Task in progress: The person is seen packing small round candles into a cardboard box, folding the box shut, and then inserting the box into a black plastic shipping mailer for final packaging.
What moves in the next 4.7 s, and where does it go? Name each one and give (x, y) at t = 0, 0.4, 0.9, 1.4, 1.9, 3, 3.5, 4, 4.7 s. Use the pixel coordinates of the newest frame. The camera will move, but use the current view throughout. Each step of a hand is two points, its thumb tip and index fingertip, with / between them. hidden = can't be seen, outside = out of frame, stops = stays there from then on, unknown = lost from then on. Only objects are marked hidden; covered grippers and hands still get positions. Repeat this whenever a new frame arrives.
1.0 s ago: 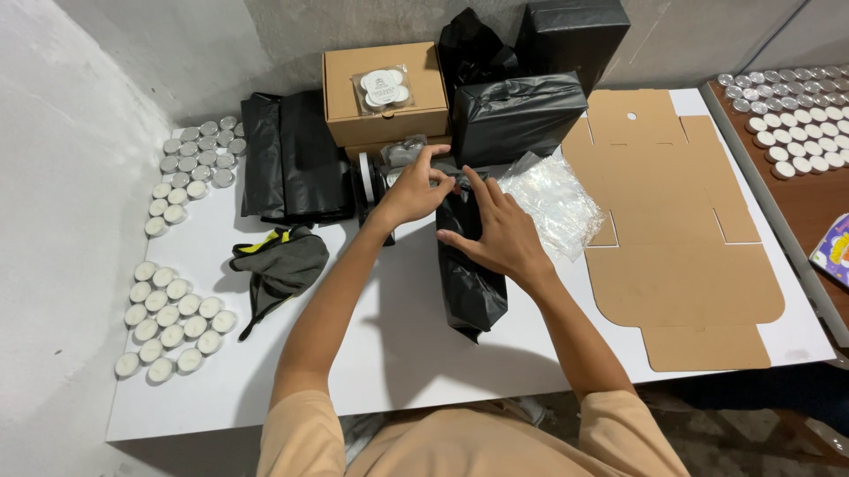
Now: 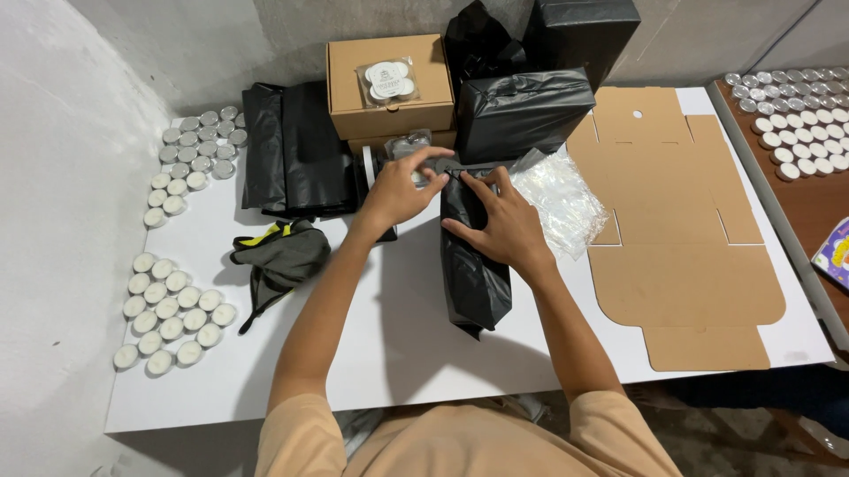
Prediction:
box wrapped in black plastic mailer: (475, 252) (474, 251) (473, 251) (474, 248) (461, 251) (464, 247) (469, 216) (469, 207) (467, 198)
left hand: (445, 180)/(451, 154) (424, 192)/(455, 172) (422, 196)/(453, 176) (439, 196)/(440, 168) (432, 243)/(433, 230) (436, 239)/(404, 225) (442, 248)/(416, 213) (452, 246)/(411, 196) (450, 238)/(415, 196)
right hand: (442, 224)/(464, 178) (446, 222)/(459, 183) (448, 226)/(465, 177) (493, 211)/(506, 163) (459, 227)/(466, 191) (493, 235)/(506, 208) (492, 251)/(532, 190) (477, 251)/(479, 223) (479, 237)/(485, 209)

